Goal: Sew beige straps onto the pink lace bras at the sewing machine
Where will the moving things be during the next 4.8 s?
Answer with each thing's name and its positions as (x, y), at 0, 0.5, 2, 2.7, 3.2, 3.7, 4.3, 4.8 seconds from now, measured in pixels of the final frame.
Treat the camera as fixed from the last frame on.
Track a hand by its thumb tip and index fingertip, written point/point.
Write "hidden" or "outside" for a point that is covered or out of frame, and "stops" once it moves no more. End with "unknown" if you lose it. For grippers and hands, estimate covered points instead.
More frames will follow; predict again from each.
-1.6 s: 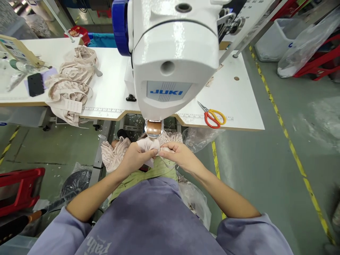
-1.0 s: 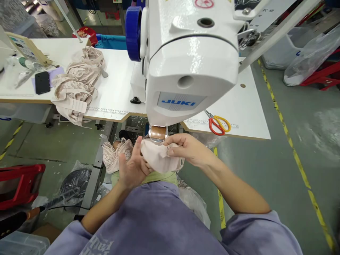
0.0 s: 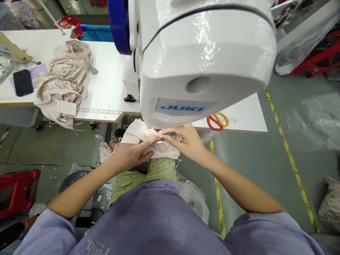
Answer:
pink lace bra: (150, 143) (152, 143) (149, 141) (151, 140) (150, 141) (151, 142) (166, 156) (164, 157)
left hand: (150, 151)/(157, 137) (150, 149)/(158, 136) (160, 146)/(156, 131) (158, 147)/(154, 133) (156, 147)/(154, 132) (159, 149)/(147, 127) (167, 185)/(164, 162) (159, 161)/(155, 173)
right hand: (164, 136)/(160, 134) (165, 134)/(160, 134) (156, 117)/(155, 114) unknown

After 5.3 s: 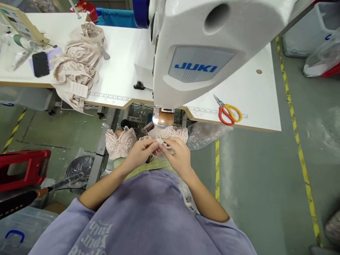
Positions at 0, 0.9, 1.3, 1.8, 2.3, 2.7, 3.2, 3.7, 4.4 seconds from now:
pink lace bra: (166, 137) (168, 138) (165, 138) (162, 138) (159, 137) (157, 136) (160, 137) (162, 136) (163, 139)
red and yellow scissors: (227, 111) (223, 114) (180, 158) (171, 156) (165, 155) (159, 152) (164, 153) (164, 153) (241, 94)
left hand: (159, 144)/(160, 151) (156, 136)/(152, 144) (154, 137)/(153, 146) (152, 140)/(151, 147) (149, 136)/(148, 145) (147, 135)/(147, 144) (150, 137)/(149, 145) (151, 138)/(149, 145) (155, 137)/(156, 149)
right hand: (162, 146)/(161, 141) (225, 116)/(227, 112) (182, 166)/(182, 157) (175, 160)/(174, 154) (168, 162)/(169, 151) (164, 157)/(164, 148) (168, 159)/(168, 151) (168, 157)/(168, 150) (182, 135)/(184, 125)

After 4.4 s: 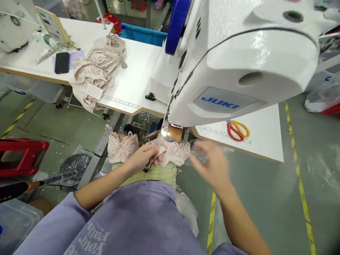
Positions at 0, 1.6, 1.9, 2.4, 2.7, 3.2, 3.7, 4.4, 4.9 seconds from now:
pink lace bra: (170, 151) (165, 138) (164, 137) (164, 137) (164, 135) (163, 136) (166, 135) (176, 145) (187, 160)
left hand: (162, 148)/(161, 160) (166, 149)/(172, 131) (165, 148)/(171, 130) (165, 147)/(171, 130) (165, 145)/(168, 129) (164, 147)/(168, 131) (167, 146)/(172, 130) (179, 168)/(182, 143) (176, 169)/(198, 159)

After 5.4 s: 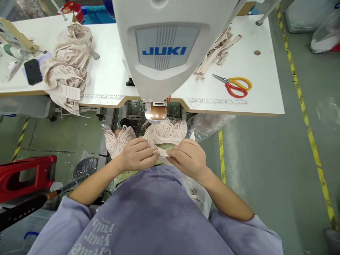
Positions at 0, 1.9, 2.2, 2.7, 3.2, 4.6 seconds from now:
pink lace bra: (164, 139) (160, 134) (157, 133) (154, 133) (151, 134) (174, 144)
left hand: (157, 152)/(155, 159) (142, 133)/(145, 131) (138, 130)/(141, 129) (134, 134)/(137, 131) (133, 139)/(133, 138) (170, 137)/(159, 145)
right hand: (168, 152)/(168, 156) (162, 130)/(169, 126) (167, 129)/(174, 129) (170, 127)/(175, 129) (166, 130)/(172, 129) (207, 61)/(202, 68)

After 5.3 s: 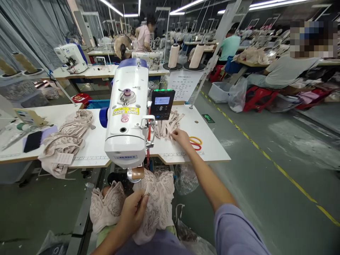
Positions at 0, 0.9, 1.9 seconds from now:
pink lace bra: (154, 202) (153, 222) (144, 192)
beige strap: (171, 134) (164, 195) (147, 172)
left hand: (147, 196)/(147, 204) (150, 196)/(147, 207) (136, 179)/(138, 172)
right hand: (172, 134)/(174, 135) (156, 207)/(156, 201) (146, 166)/(148, 167)

